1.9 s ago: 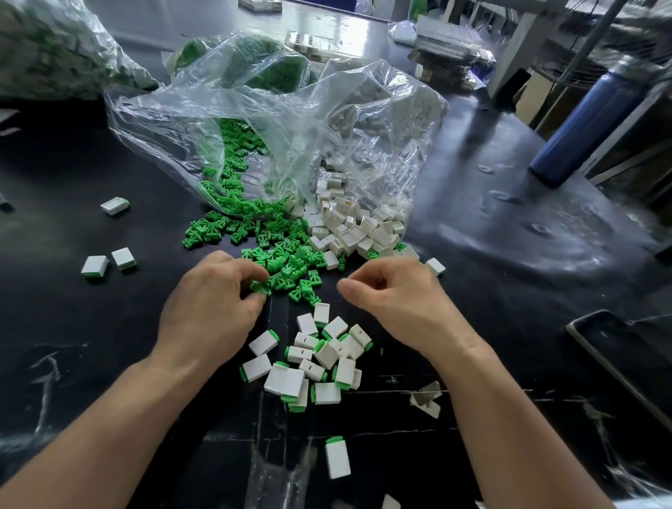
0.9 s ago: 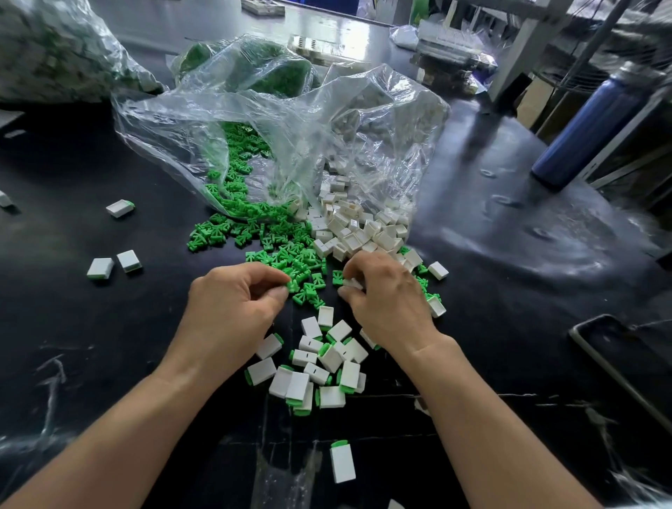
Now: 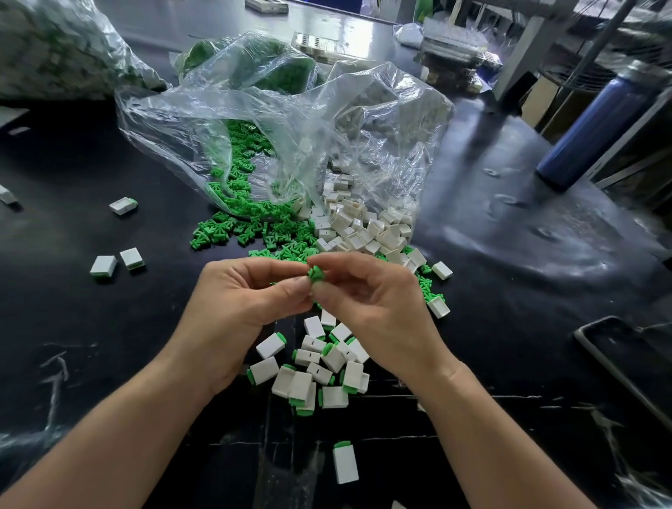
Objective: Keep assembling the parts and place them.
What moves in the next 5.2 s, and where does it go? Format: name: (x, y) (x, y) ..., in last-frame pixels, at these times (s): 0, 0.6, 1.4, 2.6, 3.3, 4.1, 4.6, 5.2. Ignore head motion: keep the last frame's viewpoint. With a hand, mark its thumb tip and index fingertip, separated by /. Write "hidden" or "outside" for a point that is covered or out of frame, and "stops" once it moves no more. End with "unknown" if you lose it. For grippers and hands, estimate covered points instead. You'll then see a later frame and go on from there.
small green plastic insert: (315, 274) (336, 267) (318, 281) (310, 274) hidden hidden hidden hidden
small white plastic housing: (331, 277) (310, 286) (312, 294) hidden hidden hidden hidden hidden
left hand: (314, 291)/(323, 276) (327, 304)/(329, 272) (329, 315)/(324, 291) (322, 287)/(329, 269) (332, 315)/(348, 301) (342, 305)/(339, 281) (344, 304)/(346, 293) (340, 311)/(336, 293)
right hand: (306, 285)/(300, 257) (331, 265)/(330, 252) (311, 279)/(309, 267) (313, 271)/(300, 253) (320, 278)/(316, 322) (320, 275)/(317, 326) (311, 274)/(306, 337) (319, 283)/(311, 327)

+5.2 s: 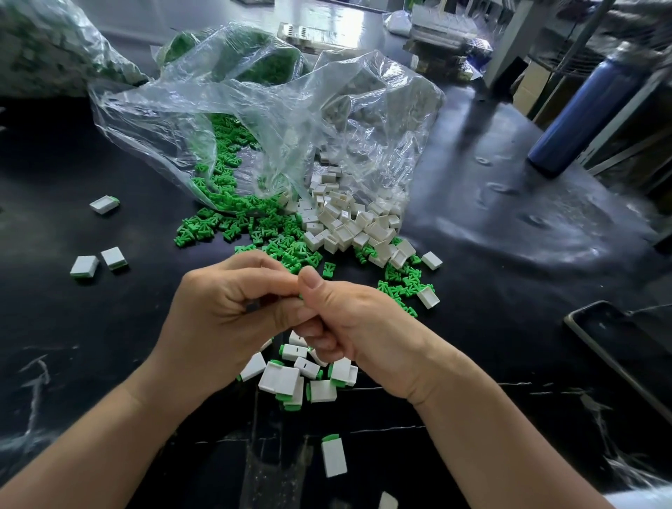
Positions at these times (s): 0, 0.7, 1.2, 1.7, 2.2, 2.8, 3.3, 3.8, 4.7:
left hand: (320, 303)/(317, 286) (323, 307)/(319, 296) (315, 302)/(313, 292) (321, 324)/(319, 281) (325, 317)/(314, 293) (308, 322)/(320, 293) (313, 324)/(317, 305) (311, 315)/(327, 284) (298, 303)/(325, 296)
right hand: (298, 276)/(293, 321) (292, 272)/(291, 345) (278, 260)/(284, 329) (307, 261)/(290, 318) (300, 275)/(298, 324) (296, 272)/(265, 315) (285, 290)/(299, 322) (297, 259)/(250, 328) (288, 279)/(283, 316)

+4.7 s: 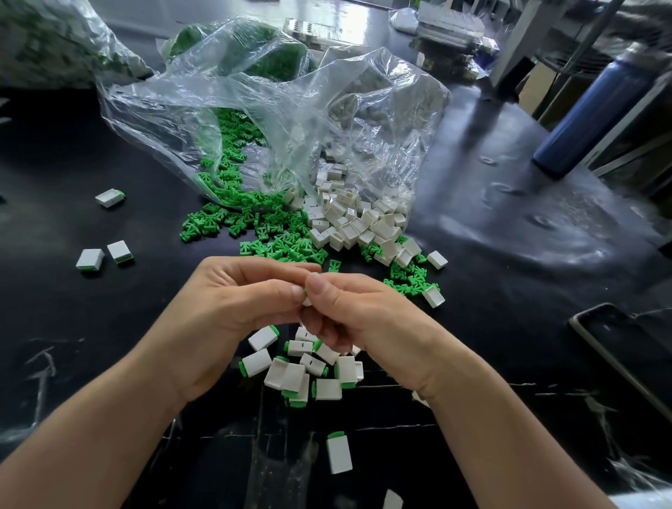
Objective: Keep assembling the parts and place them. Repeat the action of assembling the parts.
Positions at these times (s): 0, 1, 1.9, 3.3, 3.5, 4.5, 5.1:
small green plastic insert: hidden hidden (310, 294) (318, 344) stops
small white plastic housing: (307, 299) hidden (320, 281) (327, 357) stops
small green plastic insert: hidden hidden hidden hidden hidden (311, 275) (330, 251)
small white plastic housing: hidden hidden hidden (392, 252) (395, 255) hidden (304, 274)
left hand: (307, 300)/(334, 293) (302, 300)/(330, 286) (296, 282)/(316, 255) (267, 267)/(273, 262) (270, 265)/(276, 259) (307, 290)/(318, 277) (303, 280)/(308, 276)
right hand: (297, 276)/(291, 313) (292, 277)/(270, 300) (301, 298)/(300, 289) (382, 251)/(386, 230) (382, 254)/(384, 236) (292, 295)/(290, 254) (317, 254)/(311, 244)

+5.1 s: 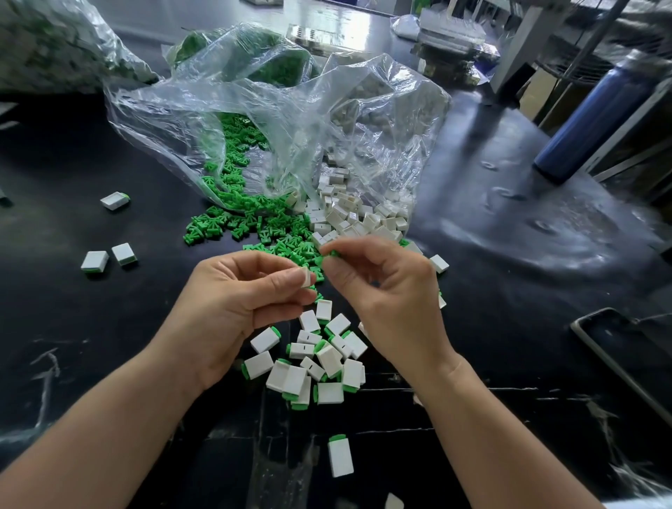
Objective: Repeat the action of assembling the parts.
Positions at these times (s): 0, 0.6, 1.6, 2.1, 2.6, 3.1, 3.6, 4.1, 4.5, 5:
small green plastic insert: (332, 255) (322, 260) (317, 271) (314, 278) (312, 282) (319, 278) hidden hidden hidden hidden
left hand: (305, 283)/(310, 279) (304, 288)/(314, 270) (315, 294)/(322, 280) (320, 293)/(318, 286) (318, 296)/(315, 290) (324, 297)/(332, 270) (332, 302)/(330, 274) (321, 304)/(330, 294) (325, 296)/(331, 282) (334, 304)/(337, 282)
right hand: (319, 257)/(314, 248) (318, 261)/(319, 251) (312, 272)/(311, 260) (317, 275)/(304, 258) (318, 279)/(302, 267) (321, 256)/(295, 297) (320, 259)/(295, 315) (314, 268)/(308, 311) (302, 267)/(311, 314) (305, 260)/(310, 310)

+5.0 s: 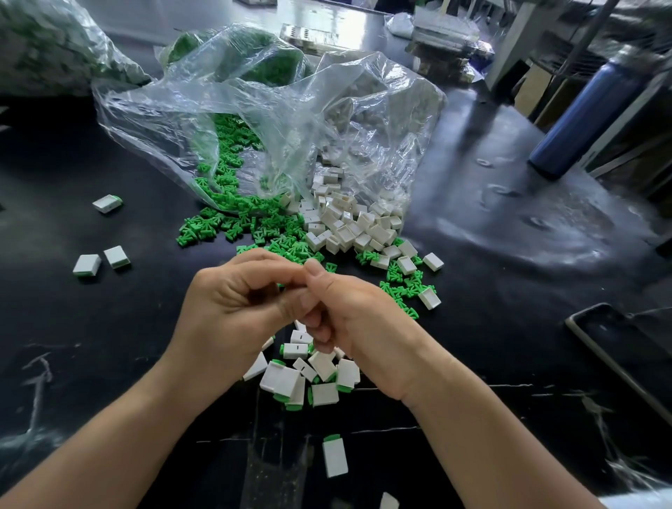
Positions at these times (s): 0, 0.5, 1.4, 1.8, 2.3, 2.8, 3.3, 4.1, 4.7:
left hand: (326, 304)/(329, 283) (304, 293)/(321, 276) (300, 298)/(317, 290) (305, 307)/(322, 294) (302, 311)/(318, 304) (306, 308)/(318, 302) (302, 307)/(317, 301) (305, 297)/(323, 291) (305, 285)/(319, 275)
right hand: (297, 261)/(303, 311) (300, 269)/(298, 307) (294, 284)/(292, 316) (294, 288)/(289, 315) (287, 290)/(291, 318) (290, 285)/(264, 293) (290, 283)/(263, 283) (293, 274)/(273, 298) (299, 278)/(293, 292)

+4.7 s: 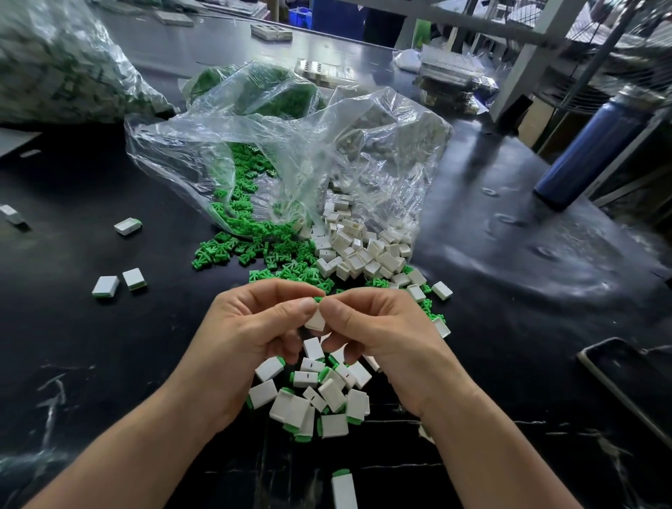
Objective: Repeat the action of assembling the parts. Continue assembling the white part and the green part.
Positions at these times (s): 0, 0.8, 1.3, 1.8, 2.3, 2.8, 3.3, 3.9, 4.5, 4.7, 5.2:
small green plastic insert: (318, 300) (320, 316) (326, 347) (343, 435) stops
small white plastic housing: (315, 318) (321, 326) (336, 330) (345, 453) stops
small green plastic insert: hidden hidden hidden (268, 320) (262, 318) (280, 313) (301, 308) (316, 307) (317, 307) (331, 301) (324, 304)
small white plastic housing: hidden hidden hidden hidden (356, 263) (358, 261) (355, 275) (339, 289) (319, 307) (311, 314) (312, 318)
left hand: (318, 315)/(331, 304) (332, 342)/(330, 301) (302, 292)/(303, 292) (275, 293)/(272, 292) (270, 309)/(270, 291) (285, 289)/(279, 288) (297, 310)/(306, 303) (314, 315)/(322, 312) (319, 315)/(319, 313) (314, 311)/(315, 308) (326, 330)/(327, 314)
right hand: (311, 306)/(305, 320) (314, 319)/(318, 322) (333, 315)/(336, 322) (328, 314)/(336, 347) (352, 289)/(355, 313) (361, 266)/(347, 227) (337, 287)/(344, 260) (301, 326)/(309, 289) (301, 320)/(299, 297) (322, 305)/(322, 297) (321, 299)/(319, 291)

